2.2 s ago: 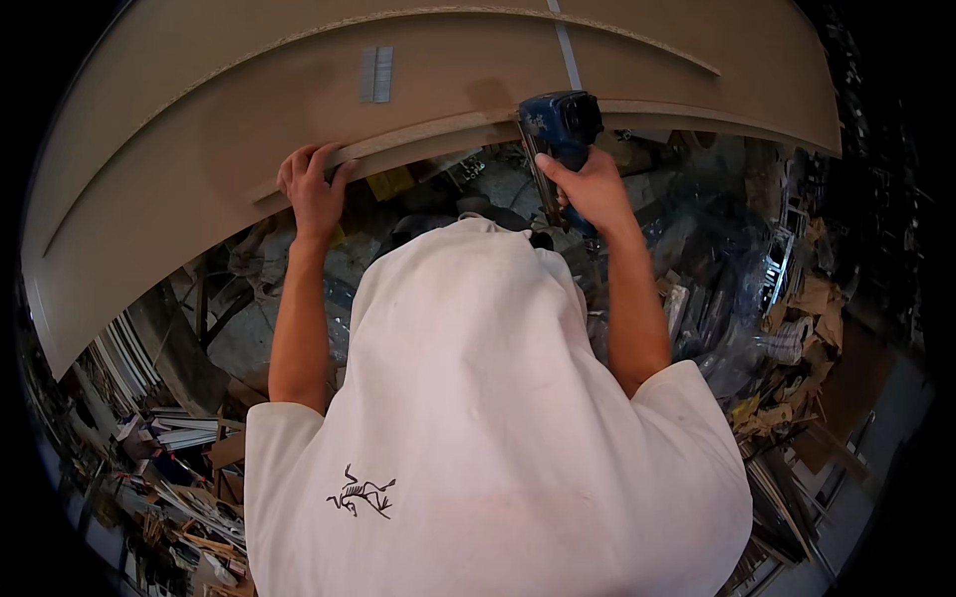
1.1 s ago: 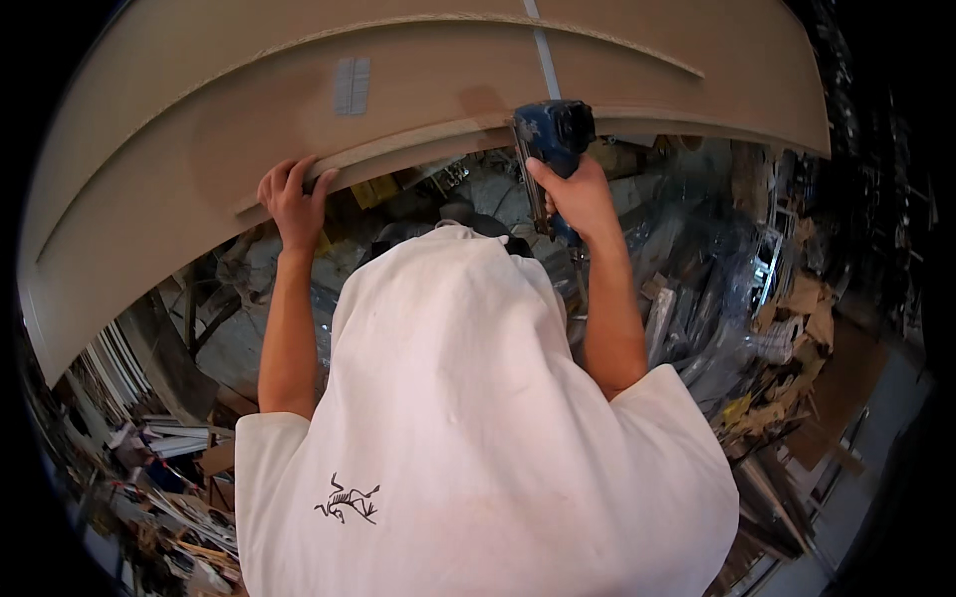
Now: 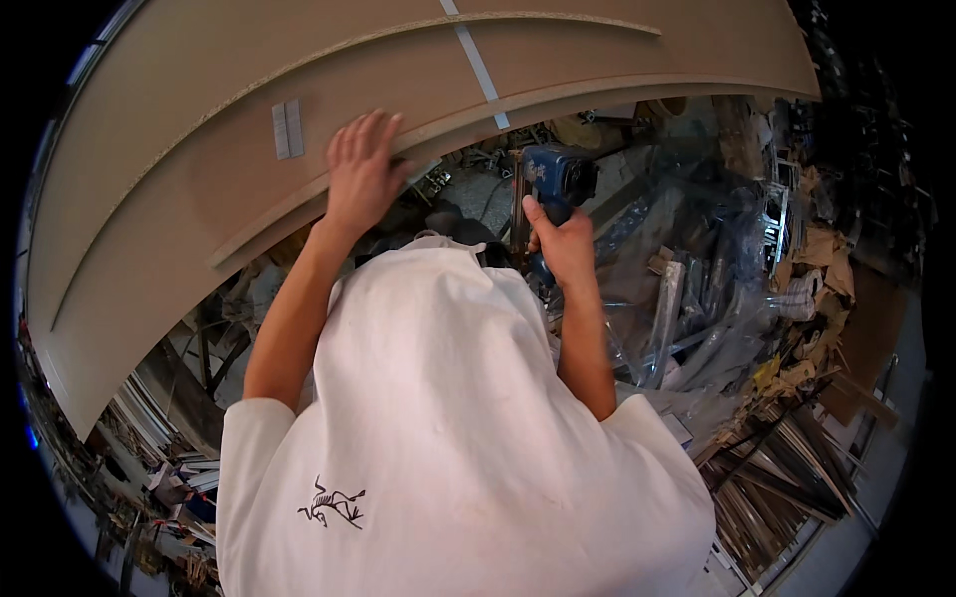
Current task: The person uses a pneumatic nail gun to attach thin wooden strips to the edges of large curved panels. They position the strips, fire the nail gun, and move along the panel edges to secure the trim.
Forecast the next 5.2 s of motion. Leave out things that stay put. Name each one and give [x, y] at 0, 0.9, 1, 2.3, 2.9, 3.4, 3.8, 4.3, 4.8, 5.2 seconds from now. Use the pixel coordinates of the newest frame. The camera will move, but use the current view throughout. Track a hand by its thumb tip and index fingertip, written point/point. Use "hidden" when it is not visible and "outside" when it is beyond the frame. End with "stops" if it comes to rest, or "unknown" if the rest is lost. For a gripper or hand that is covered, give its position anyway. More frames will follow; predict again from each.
blue pneumatic nail gun: [553, 188] [518, 139] [517, 139] [566, 152] [598, 229] [524, 304] [483, 296] [485, 325] [459, 293] [443, 277]
long thin wooden strip: [257, 84] [257, 84] [257, 84] [257, 84] [210, 122] [139, 225] [145, 252] [139, 294] [149, 312] [141, 319]
left hand: [405, 166]/[396, 121] [366, 175]/[353, 153] [367, 174]/[353, 153] [367, 178]/[352, 162] [255, 113]/[242, 93] [132, 248]/[125, 243] [182, 215]/[171, 198] [157, 289]/[146, 283] [173, 300]/[164, 295] [175, 284]/[162, 286]
right hand: [527, 199]/[534, 214] [505, 165]/[522, 165] [504, 165]/[521, 166] [551, 165]/[557, 172] [584, 217]/[582, 227] [501, 299]/[520, 298] [460, 300]/[473, 306] [467, 316]/[473, 329] [441, 300]/[451, 299] [425, 277]/[438, 281]

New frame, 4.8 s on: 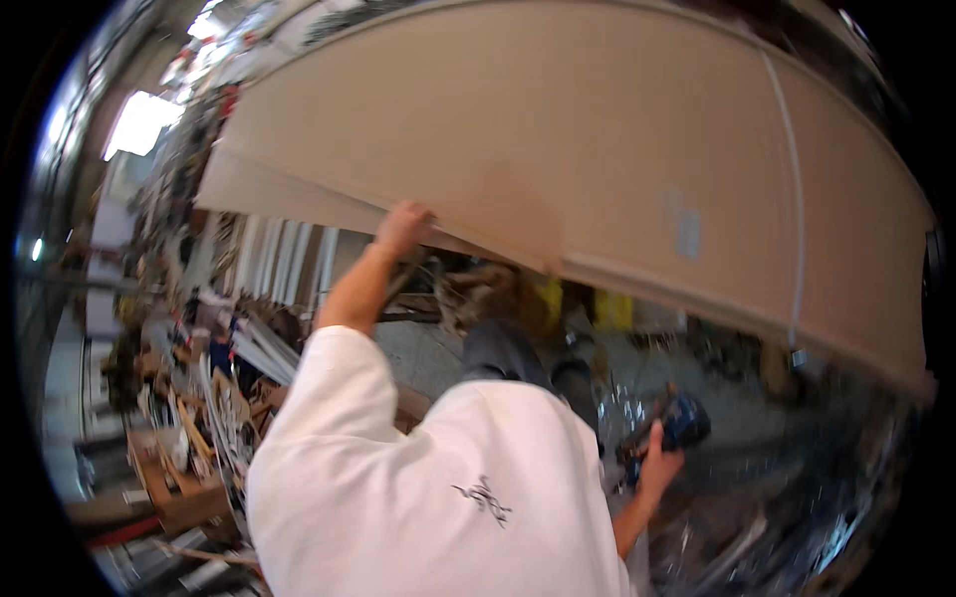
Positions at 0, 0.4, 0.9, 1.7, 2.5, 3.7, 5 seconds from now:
blue pneumatic nail gun: [669, 428] [675, 409] [620, 413] [625, 414] [655, 387] [595, 277] [593, 278]
long thin wooden strip: [391, 213] [367, 209] [377, 221] [360, 205] [358, 218] [382, 221] [380, 221]
left hand: [434, 230]/[429, 219] [452, 224]/[438, 212] [459, 240]/[451, 234] [485, 235]/[479, 222] [596, 262]/[595, 253] [562, 258]/[562, 246] [560, 258]/[560, 246]
right hand: [658, 424]/[656, 430] [665, 400]/[664, 410] [605, 396]/[598, 409] [612, 392]/[620, 401] [625, 383]/[639, 403] [577, 281]/[591, 297] [573, 279]/[590, 293]

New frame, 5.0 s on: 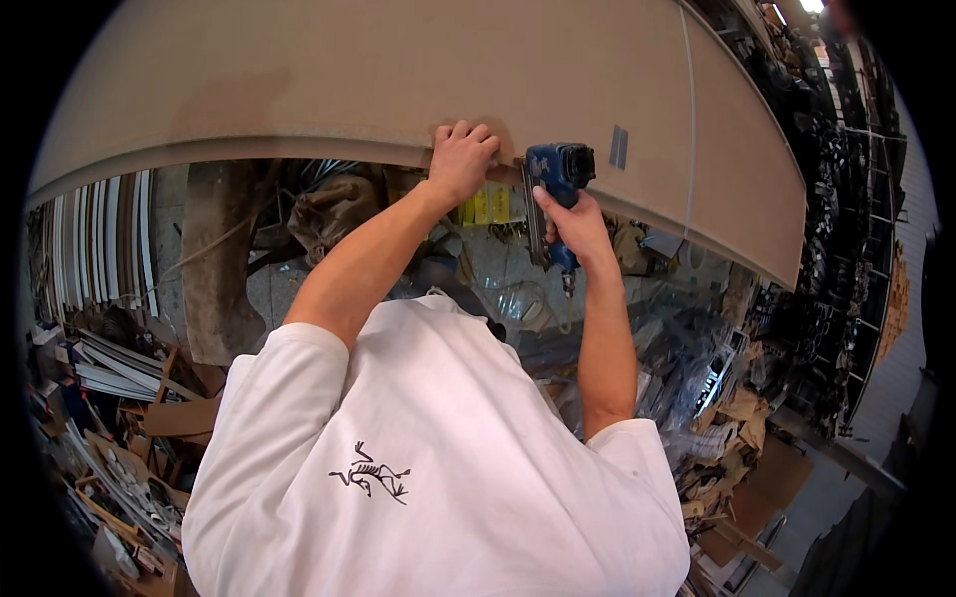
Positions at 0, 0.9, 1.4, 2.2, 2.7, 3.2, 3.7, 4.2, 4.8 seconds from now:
blue pneumatic nail gun: [556, 188] [488, 225] [326, 98] [227, 60] [131, 68] [80, 119] [83, 115] stops
long thin wooden strip: [246, 140] [246, 135] [246, 135] [246, 135] [246, 135] hidden hidden [46, 187] [51, 189]
left hand: [490, 163]/[492, 151] [331, 298]/[315, 284] [317, 393]/[316, 393] [191, 378]/[194, 376] [62, 299]/[66, 297] unknown
right hand: [538, 189]/[546, 202] [487, 243]/[486, 231] [333, 103]/[333, 89] [220, 64]/[230, 64] [126, 83]/[139, 72] [73, 127]/[83, 114] [81, 122]/[84, 120] [85, 114]/[87, 116] [82, 122]/[88, 119]

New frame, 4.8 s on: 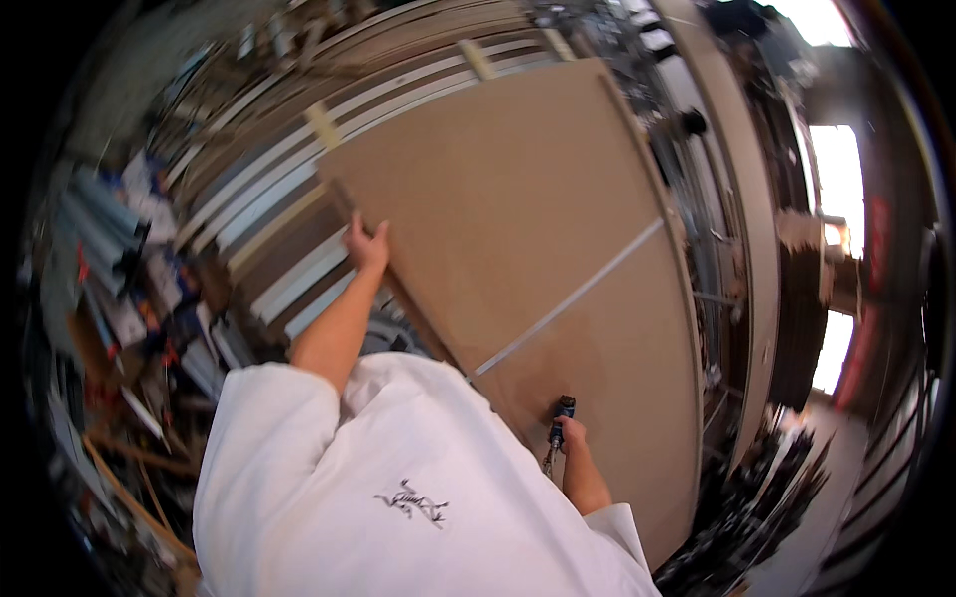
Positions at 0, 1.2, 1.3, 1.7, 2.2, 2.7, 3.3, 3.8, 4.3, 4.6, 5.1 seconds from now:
blue pneumatic nail gun: [562, 419] [557, 420] [559, 420] [558, 421] [556, 420] [576, 427] [553, 416] [562, 404] [555, 391] stops
long thin wooden strip: [456, 363] [456, 361] [456, 362] [456, 372] [457, 367] [479, 392] [473, 370] [404, 280] stops
left hand: [390, 225]/[360, 211] [383, 224]/[351, 207] [383, 224]/[352, 207] [387, 224]/[356, 208] [384, 222]/[356, 206] [380, 276]/[396, 259] [378, 263]/[386, 252] [359, 254]/[342, 224] [291, 338]/[284, 340] [269, 328]/[261, 327] [217, 287]/[222, 296]
right hand: [555, 419]/[556, 422] [542, 416]/[546, 418] [543, 416]/[547, 417] [548, 420]/[551, 421] [542, 419]/[546, 423] [542, 412]/[544, 414] [511, 407]/[538, 406] [537, 370]/[552, 361] [399, 302]/[414, 282] [400, 264]/[410, 263] [390, 235]/[417, 234]

